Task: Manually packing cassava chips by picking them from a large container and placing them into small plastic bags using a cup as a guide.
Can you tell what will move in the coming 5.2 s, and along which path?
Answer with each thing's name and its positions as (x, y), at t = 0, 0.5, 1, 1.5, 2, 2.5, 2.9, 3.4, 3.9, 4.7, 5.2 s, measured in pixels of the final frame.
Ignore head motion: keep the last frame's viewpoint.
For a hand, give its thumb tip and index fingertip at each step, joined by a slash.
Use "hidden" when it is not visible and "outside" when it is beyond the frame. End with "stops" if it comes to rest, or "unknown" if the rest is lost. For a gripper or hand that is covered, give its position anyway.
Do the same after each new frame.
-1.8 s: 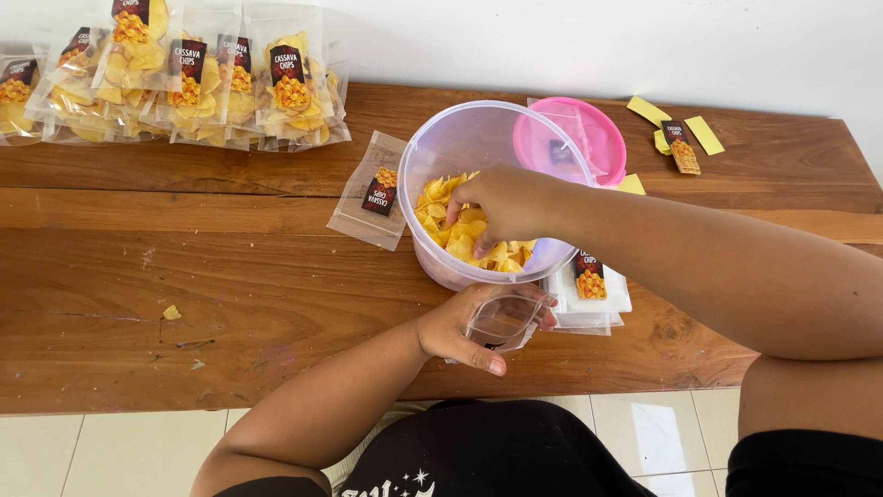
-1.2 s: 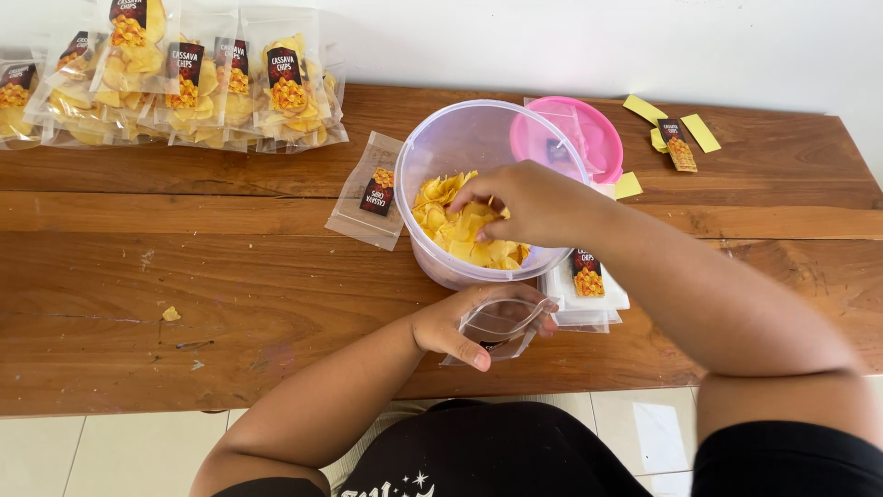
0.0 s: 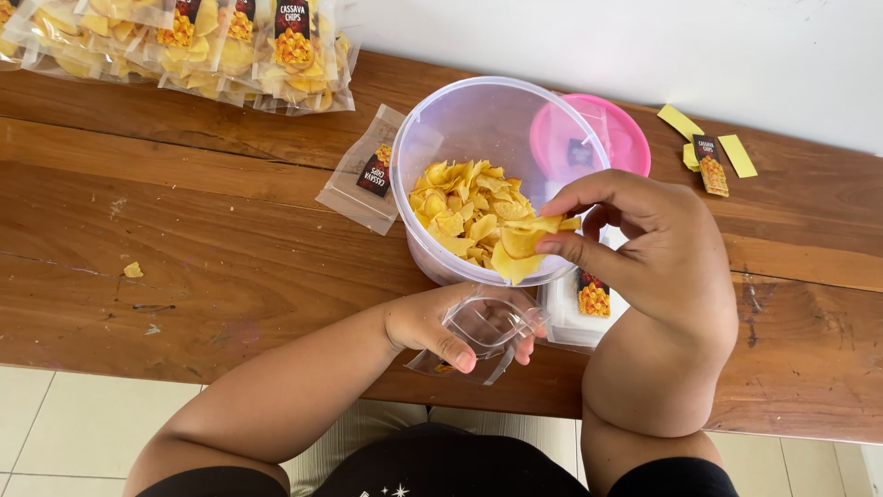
clear labelled zip bag: (479, 335) (474, 339) (471, 336) (468, 336) (471, 335) (470, 378) (479, 356) (456, 358) (468, 340) (463, 340) (460, 351)
open translucent tub of chips: (498, 185) (498, 185) (498, 185) (498, 185) (498, 185) (498, 185) (498, 185) (498, 185) (494, 191) (478, 187) (474, 187)
pinch of yellow cassava chips: (526, 244) (499, 280) (492, 271) (501, 270) (497, 292) (456, 371) (461, 344) (433, 363) hidden hidden hidden
pinch of yellow cassava chips: hidden hidden hidden hidden hidden hidden hidden hidden hidden (483, 238) (492, 202)
left hand: (469, 368)/(537, 335) (455, 347)/(538, 318) (452, 337)/(537, 317) (455, 328)/(531, 316) (452, 348)/(527, 321) (386, 432)/(530, 392) (441, 413)/(535, 361) (395, 349)/(527, 371) (401, 359)/(535, 355) (397, 346)/(532, 350) (413, 327)/(535, 346)
right hand: (540, 243)/(551, 214) (510, 277)/(513, 261) (503, 276)/(511, 273) (495, 275)/(491, 275) (498, 293)/(494, 281) (464, 257)/(437, 204) (472, 270)/(446, 238) (494, 222)/(490, 205) (493, 285)/(441, 255) (490, 255)/(478, 238) (497, 251)/(489, 212)

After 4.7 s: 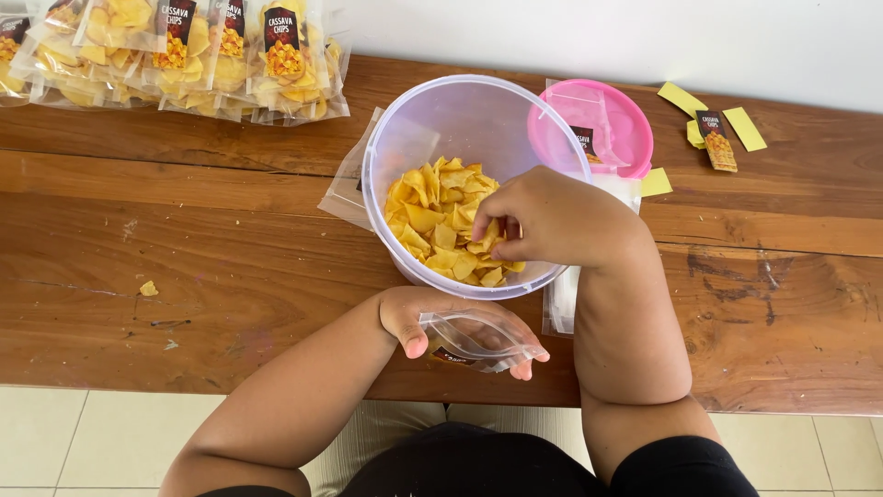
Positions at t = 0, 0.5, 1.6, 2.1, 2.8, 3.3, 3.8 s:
clear labelled zip bag: (472, 342) (468, 353) (467, 350) (466, 349) (458, 403) (458, 356) (460, 353)
pinch of yellow cassava chips: (487, 237) (490, 203) (491, 295) (481, 325) (455, 391) (458, 355) (460, 351)
left hand: (406, 352)/(542, 348) (420, 334)/(545, 344) (414, 359)/(528, 340) (416, 351)/(523, 349) (374, 427)/(509, 441) (383, 364)/(522, 375) (385, 356)/(524, 372)
right hand: (495, 254)/(482, 238) (499, 252)/(489, 213) (502, 311)/(472, 232) (515, 306)/(493, 316) (462, 271)/(461, 222) (471, 283)/(483, 257) (467, 284)/(484, 258)

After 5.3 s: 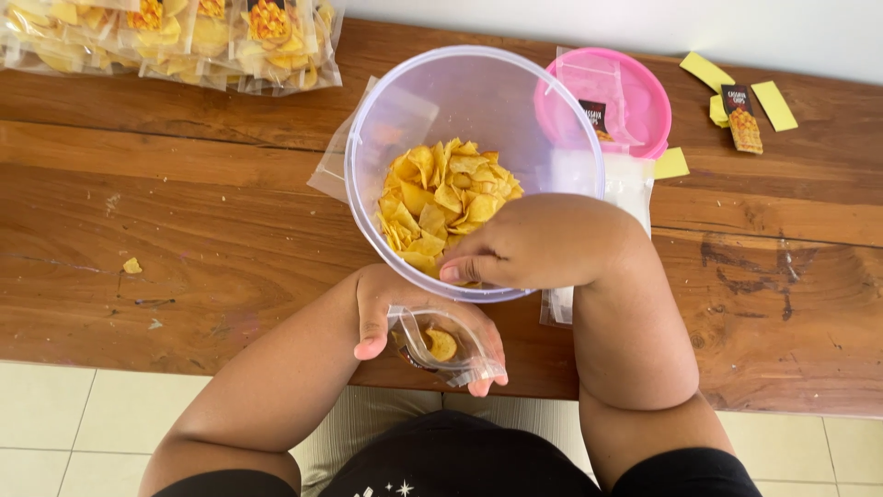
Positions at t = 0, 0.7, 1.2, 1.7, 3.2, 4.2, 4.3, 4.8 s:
clear labelled zip bag: (440, 345) (429, 320) (425, 323) (454, 346) (450, 346) (516, 324) (512, 330) (458, 342)
open translucent tub of chips: (475, 174) (484, 158) (488, 162) stops
pinch of yellow cassava chips: (440, 344) (434, 317) (429, 320) hidden hidden hidden hidden hidden
pinch of yellow cassava chips: hidden hidden (517, 238) (497, 190) (477, 295) (497, 331) (494, 334) (453, 338)
left hand: (358, 351)/(511, 368) (348, 316)/(489, 328) (353, 316)/(492, 332) (447, 368)/(528, 337) (417, 363)/(519, 332) (427, 392)/(529, 343) (440, 394)/(510, 354) (391, 368)/(503, 360)
right hand: (442, 272)/(467, 289) (506, 294)/(463, 255) (511, 261)/(488, 248) (492, 195)/(481, 178) (439, 324)/(431, 301) (585, 349)/(581, 355) (582, 370)/(580, 378) (480, 319)/(474, 312)

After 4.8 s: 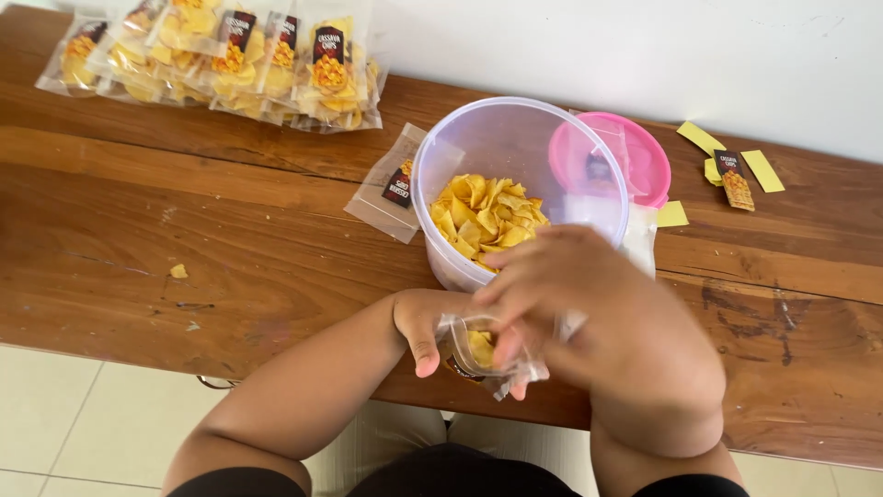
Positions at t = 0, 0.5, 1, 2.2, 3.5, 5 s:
clear labelled zip bag: (486, 351) (466, 348) (471, 356) (474, 359) (479, 348) (479, 346)
pinch of yellow cassava chips: hidden hidden hidden (533, 221) (514, 295) (506, 321)
left hand: (426, 368)/(525, 372) (403, 318)/(527, 356) (412, 351)/(539, 359) (407, 365)/(535, 366) (428, 340)/(539, 347) (434, 338)/(536, 341)
right hand: (510, 327)/(504, 321) (503, 276)/(481, 234) (493, 294)/(478, 250) (536, 227)/(528, 196) (518, 296)/(521, 280) (520, 301)/(499, 293)

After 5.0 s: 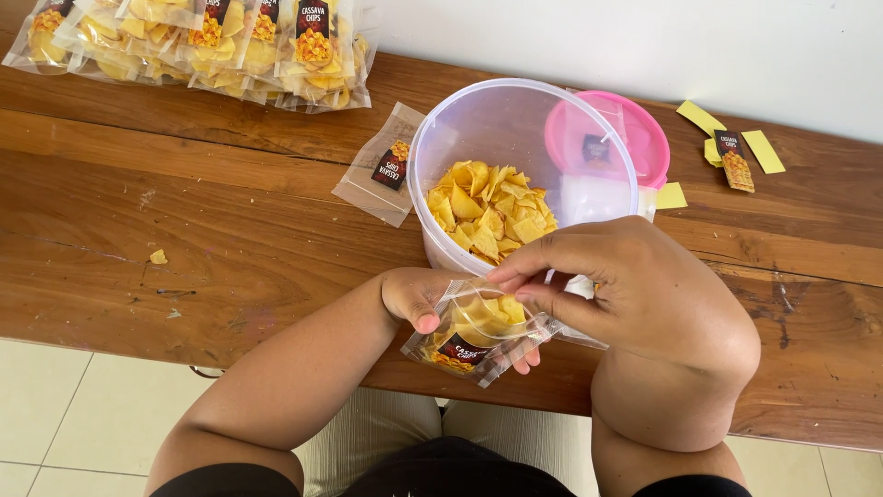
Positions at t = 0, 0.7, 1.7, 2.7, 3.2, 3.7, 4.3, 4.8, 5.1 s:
clear labelled zip bag: (476, 337) (480, 348) (465, 354) (465, 344) (464, 342) (458, 342) (467, 338) stops
pinch of yellow cassava chips: (505, 311) (491, 337) (483, 345) (482, 337) (480, 334) (475, 334) (478, 332) (491, 328) (494, 326)
pinch of yellow cassava chips: hidden hidden hidden hidden hidden (501, 205) (524, 202) (531, 244) (533, 275)
left hand: (429, 329)/(536, 330) (423, 346)/(533, 363) (423, 342)/(529, 366) (432, 333)/(530, 354) (430, 331)/(529, 350) (421, 331)/(523, 351) (414, 336)/(526, 351) (427, 337)/(542, 342) (430, 342)/(542, 336)
right hand: (519, 289)/(498, 280) (515, 233)/(499, 231) (499, 260)/(466, 184) (476, 264)/(472, 252) (491, 259)/(482, 265) (499, 221)/(506, 222) (515, 218)/(510, 210) (524, 260)/(512, 243) (529, 295)/(516, 269)

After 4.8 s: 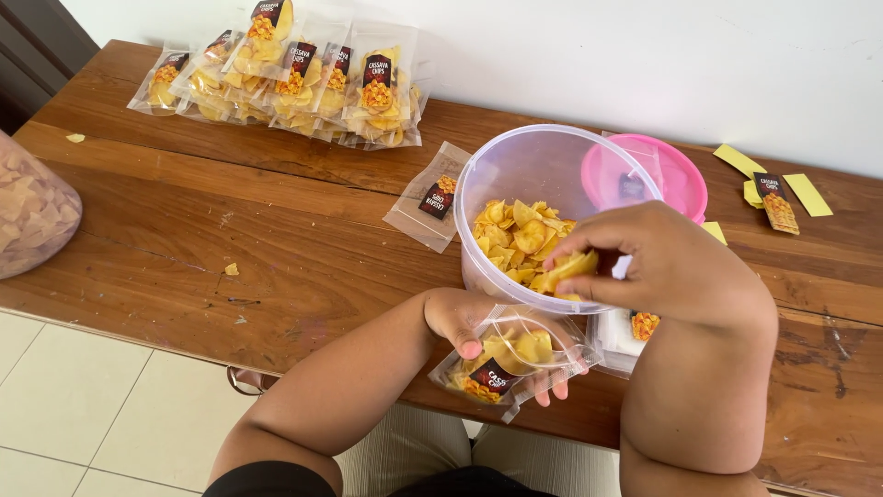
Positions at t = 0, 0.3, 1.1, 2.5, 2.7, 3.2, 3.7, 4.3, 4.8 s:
pinch of yellow cassava chips: (570, 271) (571, 299) (542, 331) (522, 346) (523, 346) (522, 349) (521, 346) (522, 344) (523, 337)
pinch of yellow cassava chips: hidden hidden hidden hidden hidden (537, 270) (554, 250) (561, 232) (566, 273)
right hand: (563, 285)/(551, 270) (567, 317)/(556, 293) (558, 314)/(540, 296) (532, 305)/(511, 296) (550, 290)/(531, 296) (552, 294)/(535, 297) (550, 271)/(552, 236) (562, 240)/(553, 230) (569, 280)/(583, 246)

